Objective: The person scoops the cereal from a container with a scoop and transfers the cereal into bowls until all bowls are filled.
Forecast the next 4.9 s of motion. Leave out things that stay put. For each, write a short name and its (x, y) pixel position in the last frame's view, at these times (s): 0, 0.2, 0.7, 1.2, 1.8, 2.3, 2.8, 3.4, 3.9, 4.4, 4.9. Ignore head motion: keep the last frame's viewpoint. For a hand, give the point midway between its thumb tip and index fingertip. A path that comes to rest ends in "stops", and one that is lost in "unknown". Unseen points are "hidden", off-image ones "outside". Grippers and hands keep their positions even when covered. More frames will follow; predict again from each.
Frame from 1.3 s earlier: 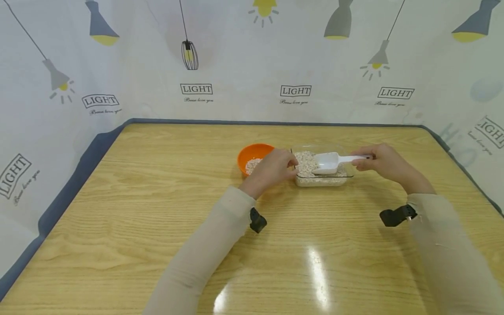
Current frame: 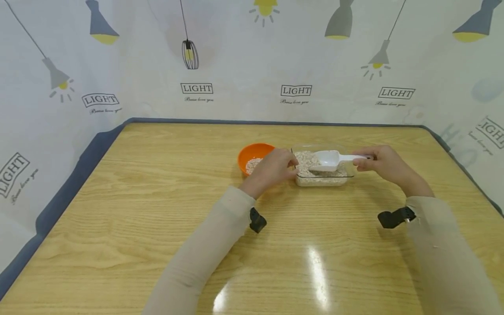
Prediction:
white plastic scoop: (332, 160) (333, 159) (328, 159) (330, 158) (334, 155) (337, 153) (341, 146) (338, 142) (330, 138) (319, 137) (305, 137)
left hand: (296, 172) (294, 172) (297, 171) (297, 170) (294, 165) (285, 159) (269, 154) (253, 151) (242, 149) (238, 154) (242, 158)
right hand: (348, 157) (349, 157) (344, 156) (346, 156) (351, 154) (353, 152) (358, 148) (356, 141) (348, 138) (336, 137) (323, 137)

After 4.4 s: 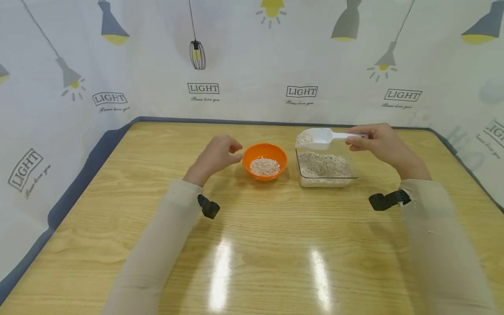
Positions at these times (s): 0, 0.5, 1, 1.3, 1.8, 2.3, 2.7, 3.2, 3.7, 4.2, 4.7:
white plastic scoop: (324, 137) (310, 138) (303, 140) (298, 142) (287, 147) (278, 154) (275, 155) (272, 154) (271, 152) (273, 151) (278, 148)
right hand: (341, 138) (328, 137) (321, 139) (316, 140) (305, 145) (295, 149) (291, 149) (286, 148) (283, 145) (284, 143) (290, 141)

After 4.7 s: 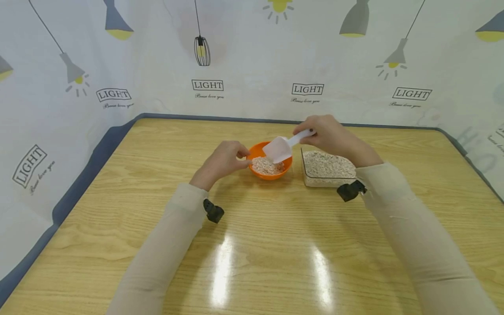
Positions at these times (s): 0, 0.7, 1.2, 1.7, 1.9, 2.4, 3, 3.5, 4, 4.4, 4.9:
white plastic scoop: (283, 147) (296, 143) (307, 137) (327, 136) (334, 138) (344, 148) (347, 158) (346, 163) (343, 163) (341, 163) (336, 163)
left hand: (252, 160) (252, 159) (256, 153) (267, 153) (274, 154) (291, 157) (303, 169) (302, 170) (301, 170) (305, 171) (307, 170)
right hand: (295, 140) (310, 135) (322, 132) (342, 131) (350, 134) (359, 142) (363, 150) (362, 157) (358, 162) (355, 161) (348, 160)

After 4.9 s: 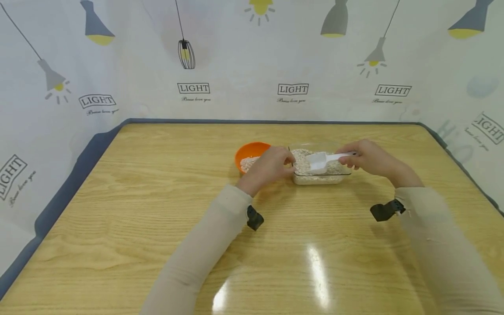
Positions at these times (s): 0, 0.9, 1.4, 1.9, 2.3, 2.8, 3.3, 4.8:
white plastic scoop: (322, 160) (325, 158) (322, 159) (327, 157) (332, 156) (335, 151) (332, 142) (292, 142)
left hand: (295, 168) (293, 169) (291, 170) (293, 168) (293, 165) (287, 159) (272, 155) (237, 158)
right hand: (334, 157) (338, 154) (335, 155) (343, 153) (347, 152) (352, 149) (349, 141) (309, 139)

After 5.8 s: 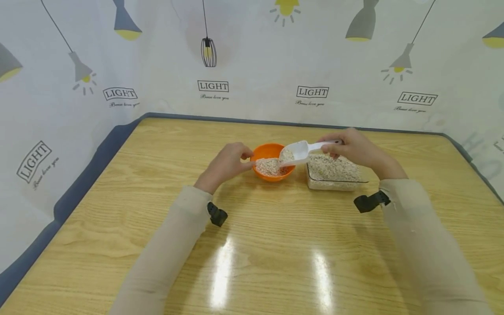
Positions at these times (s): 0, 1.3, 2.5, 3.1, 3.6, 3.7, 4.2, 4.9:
white plastic scoop: (302, 151) (296, 149) (298, 148) (308, 141) (327, 139) (331, 140) (344, 147) (355, 156)
left hand: (256, 161) (256, 161) (256, 161) (257, 159) (264, 157) (266, 157) (280, 158) (301, 163)
right hand: (317, 146) (309, 142) (311, 142) (323, 136) (342, 135) (346, 135) (359, 141) (370, 147)

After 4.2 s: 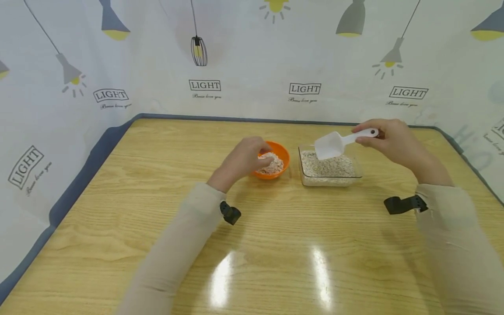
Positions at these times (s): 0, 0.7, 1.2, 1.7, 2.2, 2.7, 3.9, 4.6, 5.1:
white plastic scoop: (335, 144) (347, 152) (352, 154) (359, 154) (360, 151) (358, 153) (344, 162) (339, 162) (340, 162)
left hand: (272, 157) (294, 160) (301, 169) stops
right hand: (350, 138) (361, 143) (365, 145) (369, 141) (367, 140) (363, 142) (358, 155) (353, 158) (355, 158)

